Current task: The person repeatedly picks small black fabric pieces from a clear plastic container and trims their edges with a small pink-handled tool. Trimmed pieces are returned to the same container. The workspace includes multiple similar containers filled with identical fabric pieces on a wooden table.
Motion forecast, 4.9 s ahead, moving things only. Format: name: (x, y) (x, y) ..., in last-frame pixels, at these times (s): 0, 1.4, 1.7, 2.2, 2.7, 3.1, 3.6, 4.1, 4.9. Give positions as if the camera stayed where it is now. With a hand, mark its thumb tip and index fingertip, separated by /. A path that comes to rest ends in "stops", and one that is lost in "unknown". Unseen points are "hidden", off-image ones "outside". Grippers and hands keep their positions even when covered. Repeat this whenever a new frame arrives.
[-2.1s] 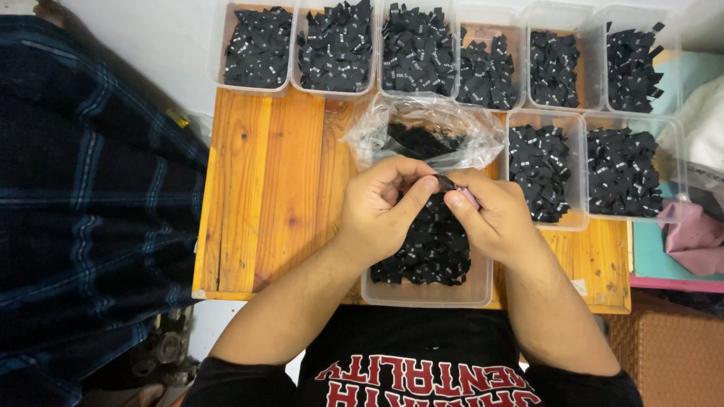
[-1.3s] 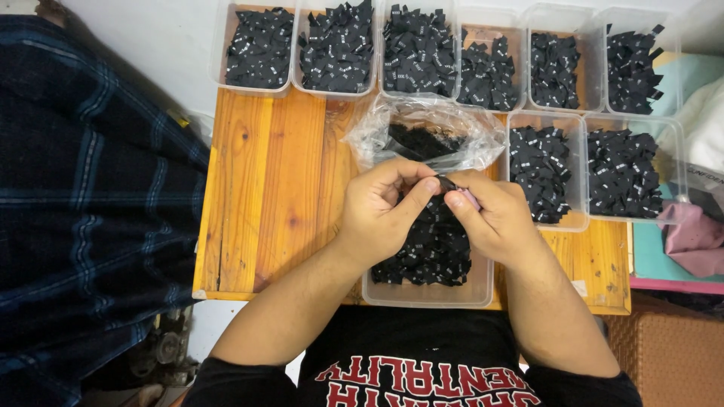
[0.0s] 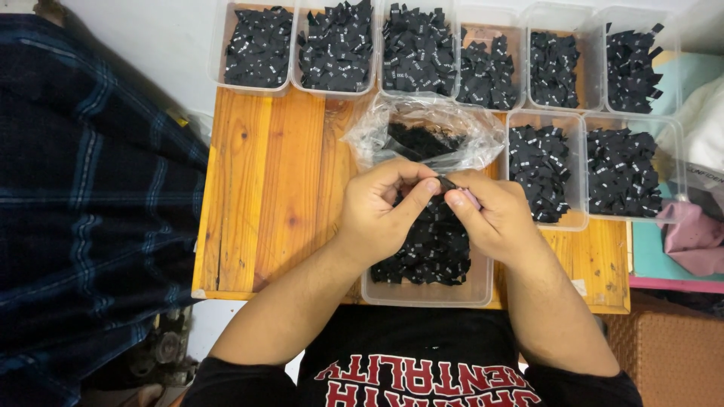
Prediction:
pink-handled thread snips: (463, 192) (463, 191) (463, 191) (461, 189) (459, 178) (464, 164) (470, 183) (482, 181) (475, 183)
small black fabric label: (439, 179) (436, 178) (439, 179) (439, 178) (434, 169) (429, 163) (434, 166) (442, 175) (435, 171)
left hand: (437, 177)/(438, 173) (434, 177)/(437, 172) (437, 178)/(439, 176) (436, 177)/(440, 176) (428, 166)/(433, 164) (428, 165)/(431, 152) (428, 167)/(431, 146) (440, 181)/(441, 157) (430, 172)/(426, 162)
right hand: (452, 187)/(440, 190) (452, 185)/(439, 186) (452, 186)/(439, 185) (452, 187)/(438, 188) (445, 172)/(432, 177) (460, 165)/(445, 160) (442, 182)/(444, 174) (448, 176)/(452, 174) (443, 183)/(444, 170)

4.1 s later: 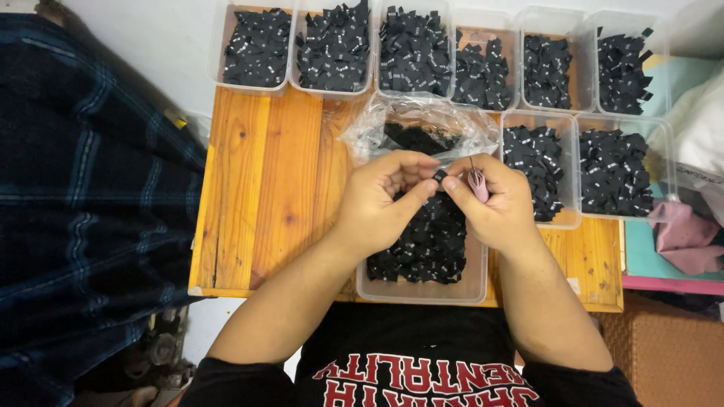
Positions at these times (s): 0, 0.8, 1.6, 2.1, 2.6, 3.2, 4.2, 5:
pink-handled thread snips: (477, 182) (471, 184) (470, 185) (475, 183) (474, 183) (472, 187) (453, 178) (446, 186)
small black fabric label: (439, 175) (432, 171) (440, 181) (440, 180) (439, 180) (438, 184) (420, 162) (420, 169)
left hand: (437, 181)/(437, 158) (427, 173)/(423, 163) (435, 182)/(438, 173) (430, 183)/(435, 176) (433, 184)/(433, 178) (434, 187)/(435, 179) (416, 161)/(417, 154) (418, 168)/(419, 164)
right hand: (445, 177)/(448, 174) (439, 183)/(440, 171) (442, 186)/(446, 181) (446, 183)/(448, 180) (447, 182)/(447, 180) (441, 189)/(444, 184) (449, 178)/(435, 171) (439, 187)/(431, 181)

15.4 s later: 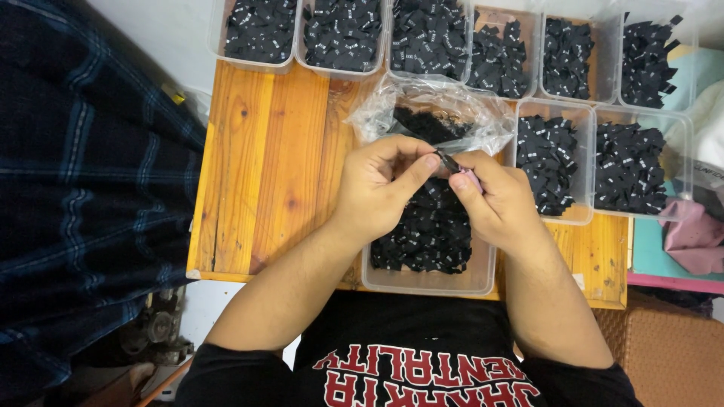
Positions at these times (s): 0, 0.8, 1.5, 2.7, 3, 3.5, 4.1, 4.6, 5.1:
small black fabric label: (438, 153) (438, 157) (439, 159) (440, 159) (440, 160) (442, 162) stops
left hand: (437, 155)/(440, 150) (441, 158)/(441, 154) (440, 159)/(442, 154) (439, 161)/(442, 155) (443, 162)/(445, 155) (443, 163)/(444, 158) (442, 165)/(444, 160) (444, 166)/(446, 161) (444, 171)/(443, 167)

